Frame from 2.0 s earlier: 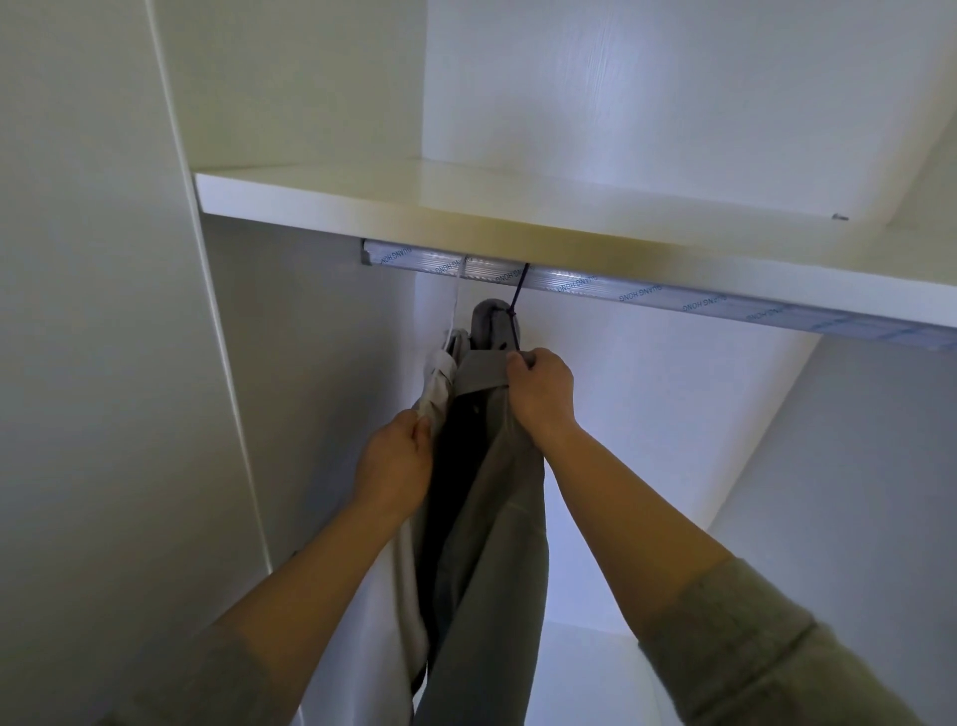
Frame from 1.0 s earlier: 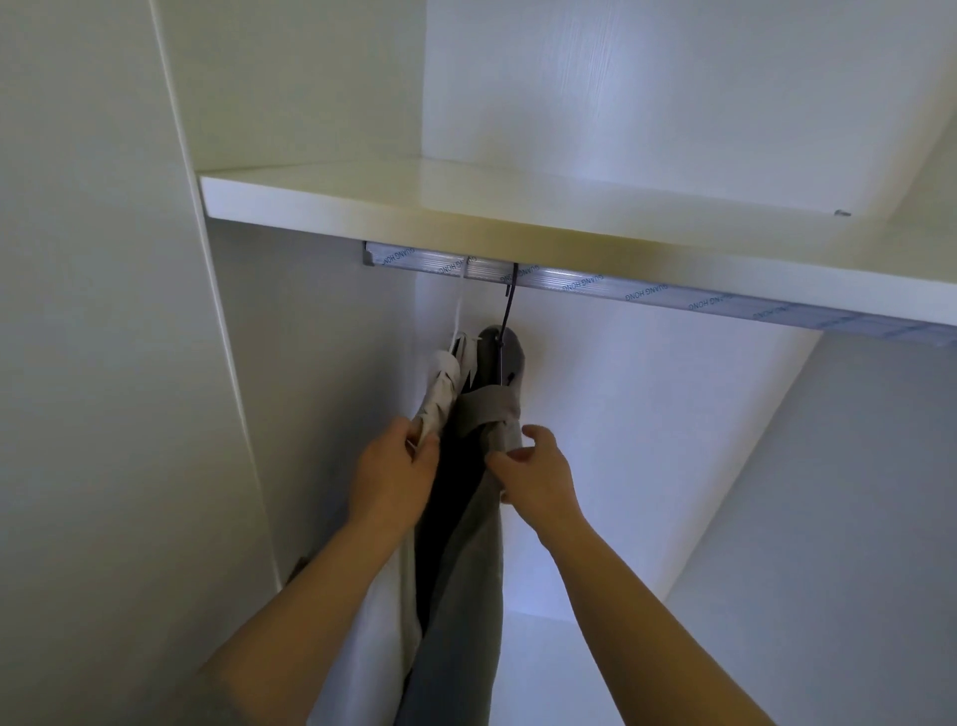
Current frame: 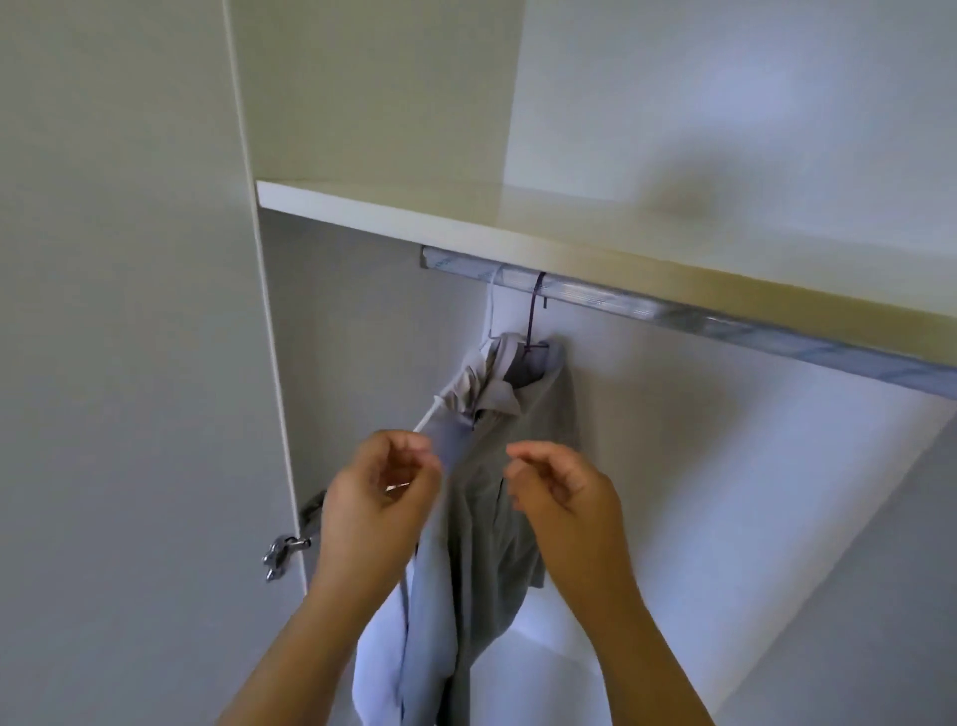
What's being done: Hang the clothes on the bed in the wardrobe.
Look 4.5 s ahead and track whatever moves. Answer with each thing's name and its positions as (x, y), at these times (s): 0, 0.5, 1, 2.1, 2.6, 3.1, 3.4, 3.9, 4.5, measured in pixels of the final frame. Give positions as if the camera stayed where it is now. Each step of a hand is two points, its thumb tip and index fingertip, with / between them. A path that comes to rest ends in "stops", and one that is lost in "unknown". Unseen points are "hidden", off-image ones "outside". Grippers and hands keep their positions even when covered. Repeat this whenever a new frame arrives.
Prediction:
left hand: (433, 464)/(433, 453) (36, 651)/(16, 633) unknown
right hand: (516, 466)/(508, 456) (209, 571)/(191, 549) unknown

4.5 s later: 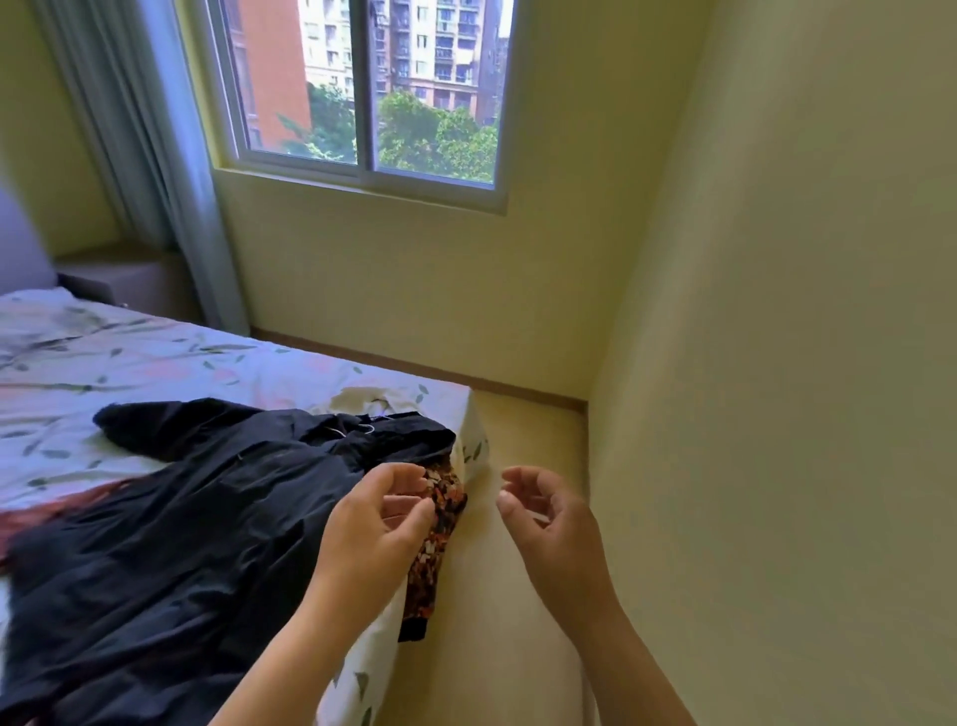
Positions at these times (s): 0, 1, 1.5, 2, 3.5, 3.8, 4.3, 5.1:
dark jacket on pale pink hanger: (187, 561) (187, 561) (187, 561) (187, 561) (250, 524) (247, 519) (236, 493) (239, 424)
black and floral top on purple hanger: (429, 524) (429, 524) (429, 524) (429, 524) (408, 489) (406, 480) (399, 408) (354, 282)
left hand: (432, 501)/(431, 477) (402, 357)/(401, 348) (372, 368)/(372, 362) (359, 379)/(358, 383) (350, 430)/(356, 432) (344, 424)/(355, 426) (318, 389)/(331, 390) (220, 284)/(239, 284)
right hand: (499, 494)/(497, 480) (450, 330)/(447, 324) (420, 336)/(417, 332) (408, 350)/(405, 347) (396, 419)/(400, 420) (396, 410)/(402, 415) (384, 356)/(395, 360) (317, 239)/(328, 261)

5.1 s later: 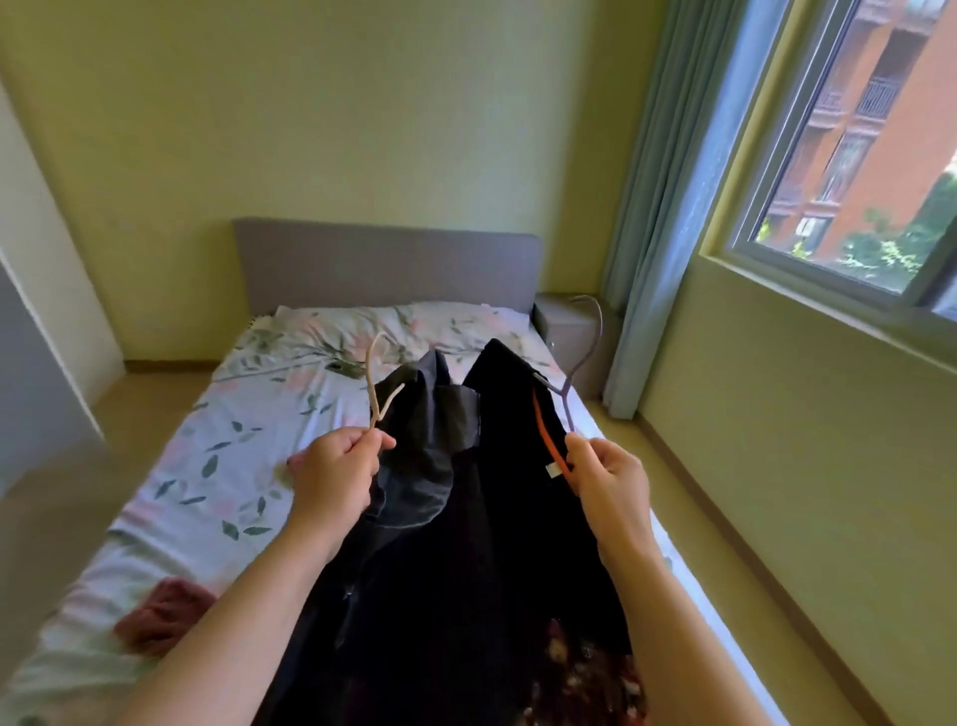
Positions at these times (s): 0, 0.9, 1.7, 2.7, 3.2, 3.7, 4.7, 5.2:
dark jacket on pale pink hanger: (392, 561) (33, 654) outside outside outside outside outside outside
black and floral top on purple hanger: (538, 569) (227, 593) outside outside outside outside outside outside
left hand: (371, 435)/(390, 447) outside unknown
right hand: (570, 436)/(573, 475) (207, 378)/(266, 440) unknown

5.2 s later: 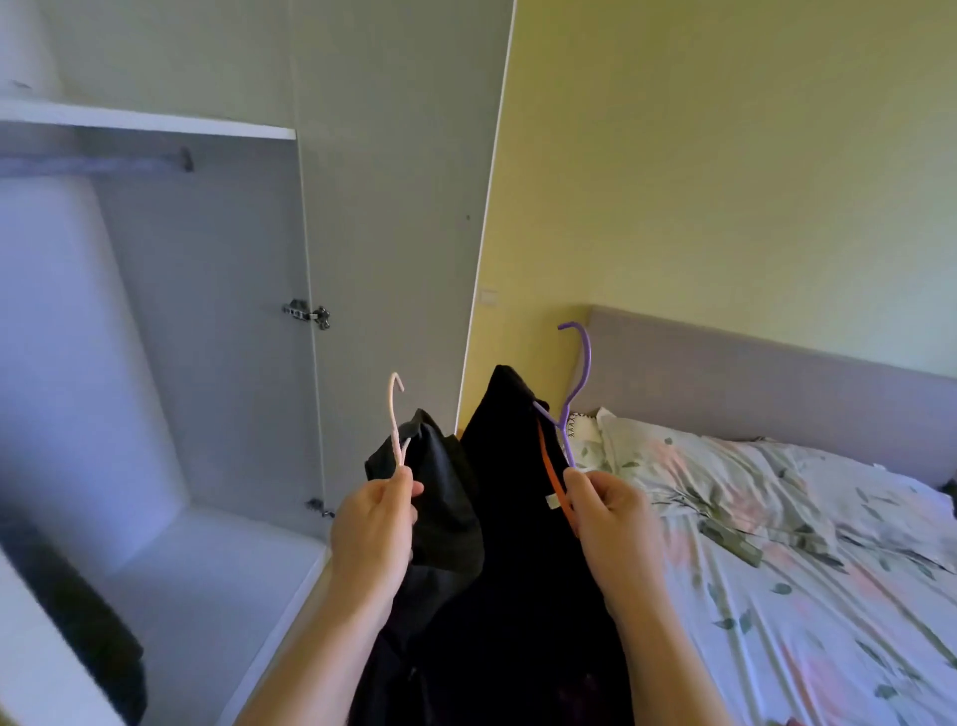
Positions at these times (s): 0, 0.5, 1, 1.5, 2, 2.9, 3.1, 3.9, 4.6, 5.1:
dark jacket on pale pink hanger: (419, 599) (399, 487) (337, 464) (236, 418) (138, 384) (27, 367) (18, 362) outside (18, 372) (19, 373)
black and floral top on purple hanger: (538, 584) (482, 455) (412, 414) (306, 367) (219, 322) (157, 314) (160, 313) (159, 311) (135, 301) (107, 296)
left hand: (399, 467)/(423, 489) (365, 402)/(386, 417) (285, 388)/(303, 408) (182, 349)/(208, 368) (69, 315)/(104, 330) outside outside outside outside outside
right hand: (568, 477)/(578, 516) (493, 376)/(500, 405) (400, 350)/(414, 376) (294, 312)/(312, 335) (195, 283)/(210, 304) (136, 277)/(136, 299) (134, 275)/(134, 298) (145, 275)/(153, 299) (79, 256)/(74, 275) (5, 235)/(22, 262)

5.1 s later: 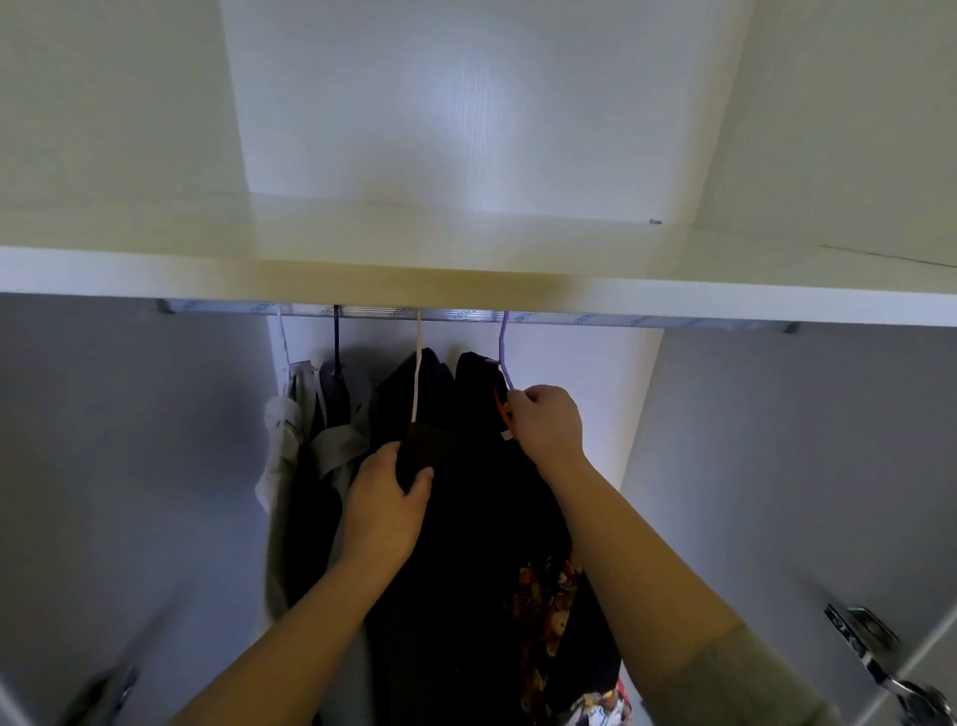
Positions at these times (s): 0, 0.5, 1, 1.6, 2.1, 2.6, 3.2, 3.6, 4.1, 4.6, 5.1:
dark jacket on pale pink hanger: (416, 569) (408, 560) (432, 547) (437, 527) (437, 527) hidden hidden hidden hidden hidden hidden
black and floral top on purple hanger: (531, 546) (512, 544) (527, 559) (527, 559) (527, 559) hidden hidden hidden hidden hidden hidden
left hand: (425, 464)/(412, 442) (422, 466)/(413, 446) (431, 466)/(406, 427) (508, 484)/(508, 446) (853, 720)/(881, 670) unknown
right hand: (517, 394)/(515, 426) (504, 412)/(505, 437) (530, 437)/(534, 421) (591, 502)/(592, 484) outside unknown

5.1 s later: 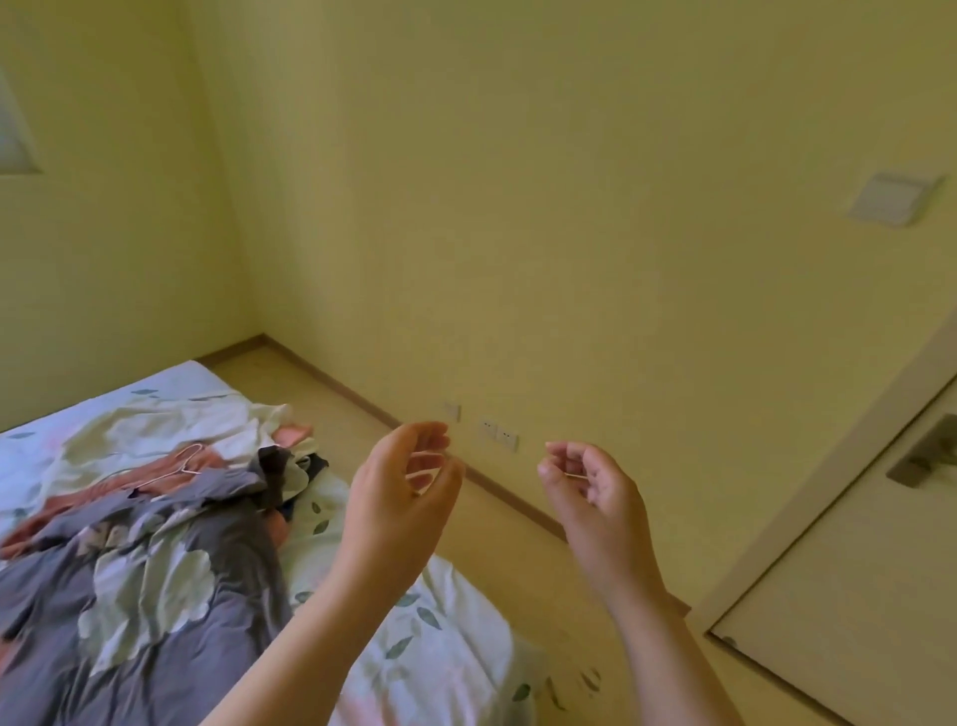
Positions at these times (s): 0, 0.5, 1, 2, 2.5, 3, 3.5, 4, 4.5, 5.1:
left hand: (453, 458)/(450, 429) (564, 345)/(561, 322) (637, 297)/(633, 280) (538, 249)/(530, 239) (470, 248)/(463, 239) (393, 270)/(385, 260) (321, 288)/(310, 286) (279, 297)/(270, 292) (211, 337)/(200, 336) (177, 408)/(167, 417)
right hand: (545, 460)/(544, 450) (622, 347)/(621, 339) (683, 297)/(681, 289) (560, 240)/(557, 236) (477, 236)/(476, 231) (396, 257)/(391, 253) (327, 263)/(323, 261) (271, 265)/(265, 264) (211, 298)/(204, 297) (165, 373)/(163, 377)

